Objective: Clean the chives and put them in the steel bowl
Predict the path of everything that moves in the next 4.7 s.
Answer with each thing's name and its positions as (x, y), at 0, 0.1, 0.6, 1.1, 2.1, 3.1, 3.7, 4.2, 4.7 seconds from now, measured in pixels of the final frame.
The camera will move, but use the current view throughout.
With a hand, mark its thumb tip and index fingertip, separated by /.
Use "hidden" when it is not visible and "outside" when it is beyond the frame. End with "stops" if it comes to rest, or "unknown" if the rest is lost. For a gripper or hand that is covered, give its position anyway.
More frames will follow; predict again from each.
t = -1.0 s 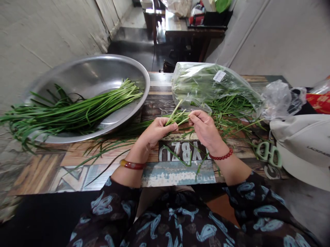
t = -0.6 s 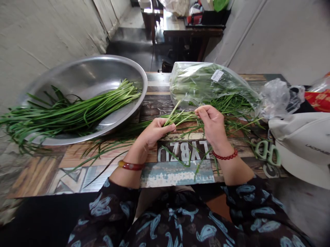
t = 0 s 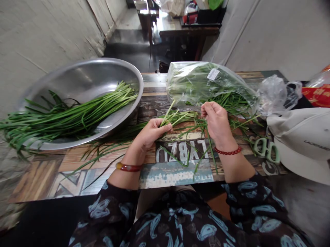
bunch of green chives: (153, 131) (153, 131) (154, 131) (144, 125) (155, 129) (155, 130) (155, 130) (150, 128) (157, 133)
left hand: (175, 127)/(171, 132) (175, 127)/(172, 132) (176, 126)/(173, 133) (159, 111)/(159, 117) (172, 122)/(173, 121) (173, 126)/(170, 129) (172, 124)/(171, 127) (165, 115)/(169, 117) (176, 125)/(171, 133)
right hand: (204, 103)/(200, 111) (204, 104)/(199, 113) (184, 118)/(185, 122) (202, 105)/(198, 110) (185, 120)/(184, 121) (190, 112)/(186, 114) (188, 111)/(187, 113) (185, 116)/(188, 115) (185, 114)/(185, 116)

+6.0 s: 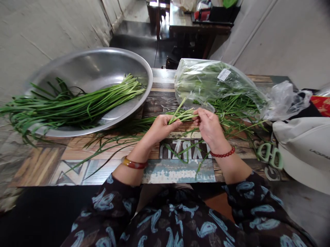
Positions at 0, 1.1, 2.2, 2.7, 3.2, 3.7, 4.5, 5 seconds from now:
bunch of green chives: (162, 127) (155, 122) (160, 126) (158, 124) (162, 125) (161, 124) (161, 125) (159, 123)
left hand: (183, 122)/(178, 129) (171, 110)/(172, 113) (182, 123)/(180, 127) (175, 119)/(174, 124) (179, 120)/(177, 126) (177, 119)/(172, 126) (179, 120)/(174, 127) (175, 113)/(172, 121)
right hand: (199, 107)/(195, 114) (190, 118)/(189, 119) (184, 121)/(184, 123) (212, 107)/(208, 109) (187, 120)/(186, 120) (208, 104)/(202, 112) (198, 110)/(197, 113) (192, 126)/(187, 127)

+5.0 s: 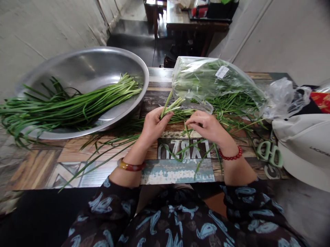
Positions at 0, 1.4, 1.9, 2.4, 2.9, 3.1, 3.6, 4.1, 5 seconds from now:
left hand: (172, 113)/(170, 121) (164, 107)/(164, 112) (172, 114)/(172, 115) (180, 124)/(176, 128) (181, 124)/(177, 127) (180, 123)/(172, 130) (181, 123)/(175, 128) (176, 117)/(173, 125) (181, 125)/(171, 132)
right hand: (189, 125)/(185, 127) (191, 120)/(189, 120) (191, 116)/(189, 118) (187, 118)/(186, 122) (185, 119)/(185, 122) (197, 109)/(194, 114) (185, 118)/(186, 121) (193, 111)/(188, 115) (209, 103)/(198, 111)

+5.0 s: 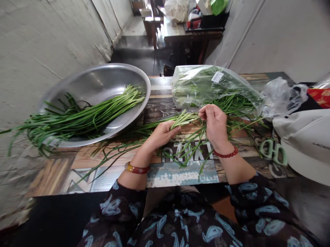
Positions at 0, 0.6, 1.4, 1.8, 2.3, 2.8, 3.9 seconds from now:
bunch of green chives: (162, 133) (163, 133) (153, 126) (140, 111) (120, 84) (163, 107) (106, 204)
left hand: (183, 128)/(173, 135) (183, 129)/(174, 135) (168, 115)/(167, 121) (143, 91)/(148, 98) outside/(121, 20) unknown
right hand: (206, 107)/(198, 114) (208, 108)/(203, 117) (192, 115)/(187, 114) (173, 141)/(166, 132) (202, 106)/(193, 104) (143, 129)/(141, 106) (184, 140)/(179, 139)

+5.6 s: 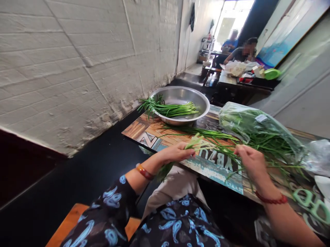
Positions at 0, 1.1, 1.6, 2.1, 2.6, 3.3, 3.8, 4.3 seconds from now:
bunch of green chives: (178, 152) (243, 137) (221, 145) (163, 87) (172, 105) hidden hidden hidden
small bunch of loose chives: (199, 132) (199, 132) (199, 132) (199, 132) (199, 132) (207, 129) (203, 130) (205, 132)
left hand: (198, 153)/(194, 160) (175, 142)/(177, 138) (222, 150)/(218, 154) (182, 87)/(179, 87) (182, 108)/(181, 100) (208, 129)/(210, 130) (209, 130)/(210, 131) (216, 125)/(218, 124)
right hand: (237, 149)/(235, 154) (306, 106)/(287, 122) (251, 127)/(235, 131) (205, 142)/(202, 145) (206, 140)/(202, 142) (237, 134)/(232, 135) (231, 135)/(228, 135) (236, 130)/(235, 130)

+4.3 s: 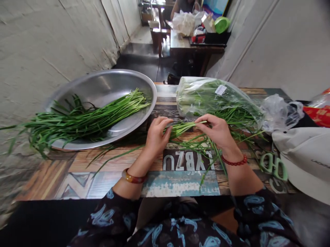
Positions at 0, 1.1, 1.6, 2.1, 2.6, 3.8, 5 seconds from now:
small bunch of loose chives: (166, 132) (167, 139) (167, 137) (163, 137) (165, 140) (164, 136) (187, 124)
left hand: (171, 126)/(175, 122) (183, 137)/(181, 142) (184, 136)/(177, 144) (179, 134)/(177, 141) (180, 136)/(179, 139) (180, 131)/(180, 135) (170, 136)/(167, 141)
right hand: (196, 124)/(195, 124) (194, 120)/(192, 127) (184, 131)/(186, 134) (202, 123)/(202, 128) (187, 133)/(186, 131) (204, 116)/(199, 123) (239, 104)/(229, 111)

